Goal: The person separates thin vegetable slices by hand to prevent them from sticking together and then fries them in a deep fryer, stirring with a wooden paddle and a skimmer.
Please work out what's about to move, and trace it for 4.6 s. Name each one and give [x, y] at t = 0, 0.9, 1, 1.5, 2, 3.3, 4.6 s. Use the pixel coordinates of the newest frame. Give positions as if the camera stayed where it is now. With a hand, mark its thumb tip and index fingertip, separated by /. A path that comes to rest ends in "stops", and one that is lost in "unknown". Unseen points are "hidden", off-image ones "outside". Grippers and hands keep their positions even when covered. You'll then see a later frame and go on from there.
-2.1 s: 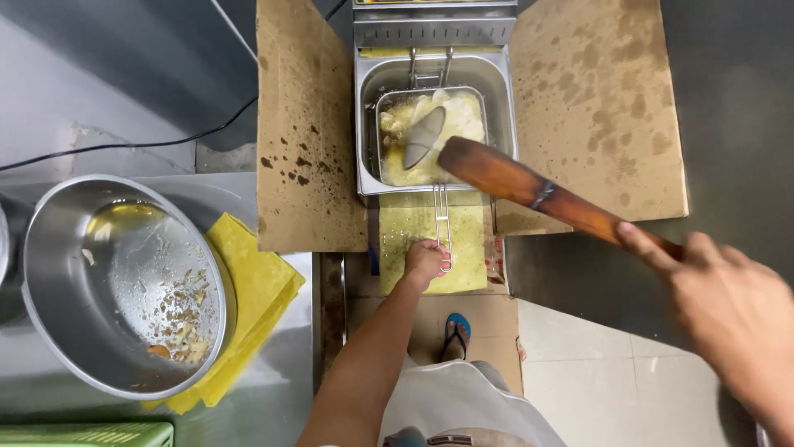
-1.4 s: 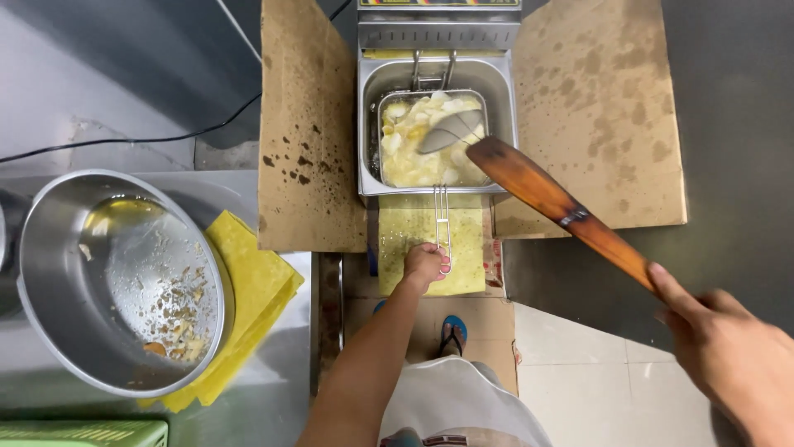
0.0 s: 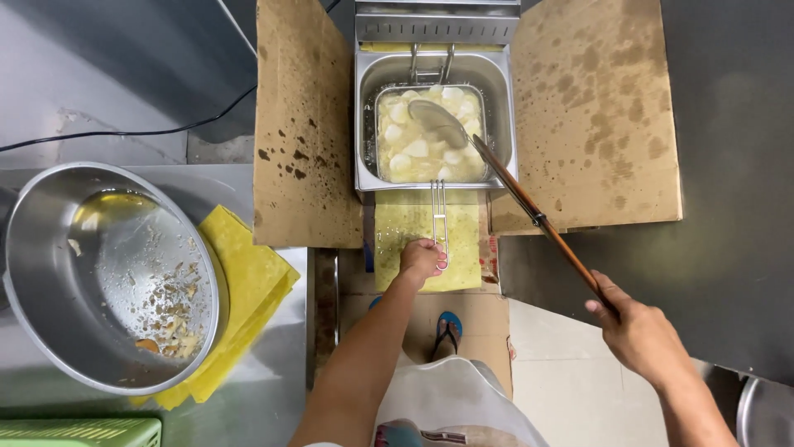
mesh skimmer with long wooden handle: [527, 207] [535, 202] [550, 192] [548, 181] [547, 199] [550, 200] [551, 210]
right hand: [595, 304]/[597, 273] [603, 304]/[604, 274] [611, 302]/[614, 271] [607, 296]/[610, 263] [618, 307]/[617, 277] [616, 309]/[618, 278] [620, 318]/[620, 283]

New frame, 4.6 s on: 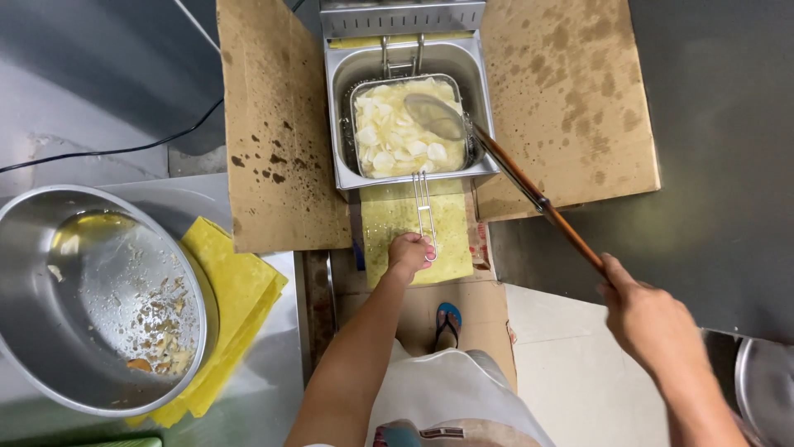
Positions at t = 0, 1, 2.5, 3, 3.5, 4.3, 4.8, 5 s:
mesh skimmer with long wooden handle: [531, 191] [526, 183] [510, 188] [567, 195] [524, 188] [517, 193] [524, 199] [516, 183]
right hand: [606, 291]/[603, 258] [587, 285]/[588, 252] [575, 287]/[573, 256] [671, 307]/[666, 263] [613, 293]/[611, 252] [595, 301]/[596, 260] [596, 308]/[597, 269] [578, 285]/[578, 252]

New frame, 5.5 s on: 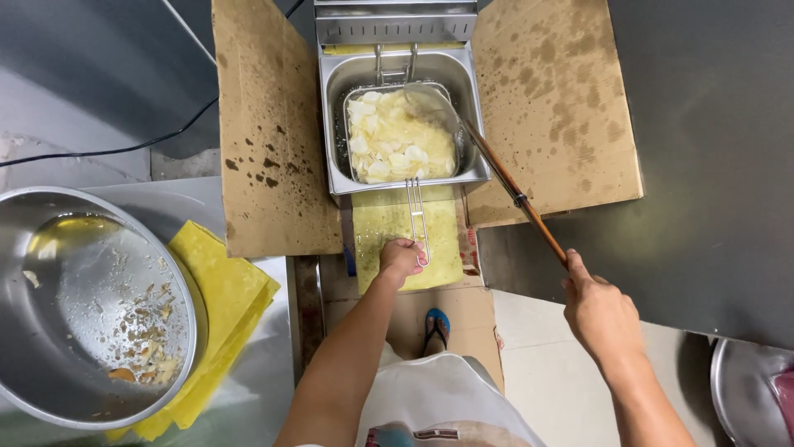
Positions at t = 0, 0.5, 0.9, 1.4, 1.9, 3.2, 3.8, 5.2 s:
mesh skimmer with long wooden handle: [510, 186] [508, 189] [511, 181] [509, 192] [500, 195] [541, 196] [521, 200] [501, 190]
left hand: [418, 246]/[420, 247] [419, 245]/[422, 247] [420, 245]/[422, 247] [418, 245]/[421, 249] [419, 245]/[423, 249] [342, 435]/[348, 421] [331, 434]/[341, 426] [339, 422]/[345, 416]
right hand: [574, 286]/[572, 255] [572, 287]/[571, 257] [573, 281]/[573, 250] [572, 286]/[570, 255] [565, 290]/[563, 260] [619, 283]/[613, 249] [603, 287]/[595, 254] [580, 268]/[568, 241]

